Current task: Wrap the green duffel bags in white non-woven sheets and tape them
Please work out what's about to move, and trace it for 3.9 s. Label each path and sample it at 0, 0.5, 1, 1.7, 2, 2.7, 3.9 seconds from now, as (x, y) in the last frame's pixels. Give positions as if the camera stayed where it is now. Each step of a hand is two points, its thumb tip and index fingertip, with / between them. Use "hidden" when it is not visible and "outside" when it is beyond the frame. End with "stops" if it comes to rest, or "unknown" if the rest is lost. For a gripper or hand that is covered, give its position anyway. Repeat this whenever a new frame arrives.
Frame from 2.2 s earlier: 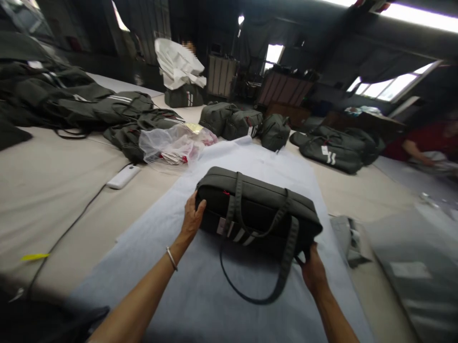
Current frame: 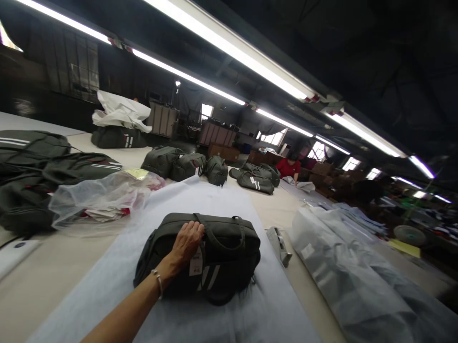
green duffel bag with white stripes: (202, 255) (204, 262) (202, 260) (207, 261) (212, 263) (213, 261) (211, 259)
left hand: (198, 231)/(201, 233) (204, 235)/(205, 238) (205, 240)/(202, 242) (213, 212)/(203, 215) (186, 240)/(185, 232) (181, 275)/(173, 267) (198, 219)/(191, 219)

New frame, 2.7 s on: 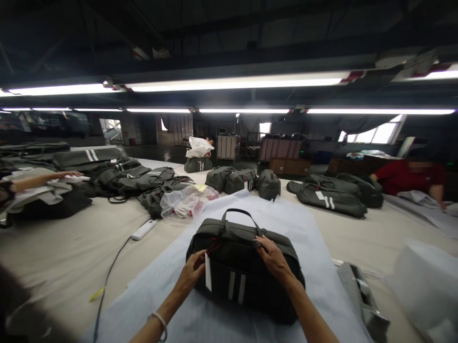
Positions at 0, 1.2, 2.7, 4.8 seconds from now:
green duffel bag with white stripes: (243, 268) (242, 262) (232, 247) hidden
left hand: (206, 260)/(204, 253) (227, 221)/(223, 220) (239, 215)/(235, 217) unknown
right hand: (255, 245)/(252, 241) (257, 263)/(249, 260) (277, 340)/(277, 323) (262, 207)/(263, 205)

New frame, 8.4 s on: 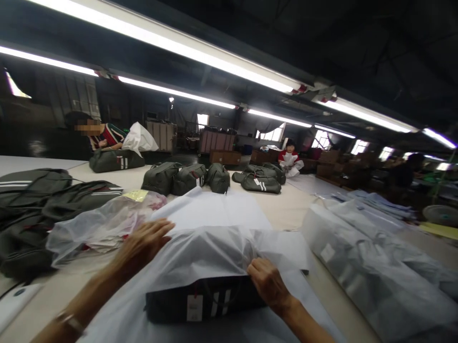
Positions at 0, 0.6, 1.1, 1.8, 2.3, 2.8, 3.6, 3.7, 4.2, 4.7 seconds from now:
white non-woven sheet: (211, 259) (220, 261) (221, 254) (218, 259) (223, 258) (220, 262) (216, 265) (216, 265) (216, 303) (206, 336)
left hand: (168, 241)/(173, 232) (230, 261)/(240, 243) (234, 279)/(248, 256) (231, 286)/(247, 266) (232, 285)/(246, 266) (231, 286)/(246, 266) (233, 288)/(247, 269) (233, 287)/(247, 268) (235, 283)/(247, 266) (236, 279)/(247, 264)
right hand: (253, 267)/(254, 279) (274, 293)/(277, 295) (294, 233)/(290, 233) (314, 248)/(318, 243) (305, 224)/(304, 229) (309, 251)/(309, 246) (234, 235)/(234, 227) (235, 235)/(234, 227) (238, 245)/(237, 229) outside

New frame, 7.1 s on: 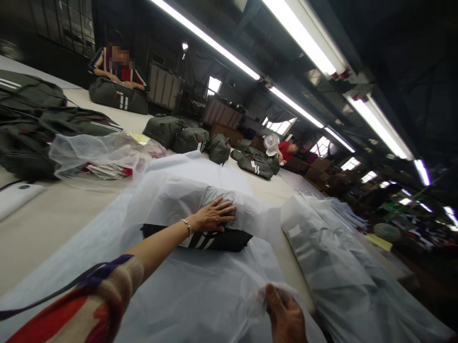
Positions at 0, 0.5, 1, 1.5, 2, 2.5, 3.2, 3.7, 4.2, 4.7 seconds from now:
white non-woven sheet: (200, 257) (214, 225) (201, 218) (194, 234) (184, 225) (185, 210) (199, 209) (207, 205) (212, 202) (220, 204)
left hand: (223, 231)/(234, 219) (225, 226)/(233, 219) (187, 222)/(194, 224) (120, 281)/(145, 254) (103, 211)/(108, 211) (137, 168)/(136, 166) (206, 191)/(206, 189) (208, 181)/(204, 183) (214, 176)/(214, 177) (240, 185)/(238, 186)
right hand: (267, 289)/(263, 293) (241, 188)/(244, 196) (236, 190)/(242, 195) (236, 193)/(241, 195) (237, 194)/(241, 195) (239, 194)/(242, 195) (242, 188)/(242, 194) (241, 189)/(243, 191) (238, 189)/(240, 192) (238, 185)/(241, 189)

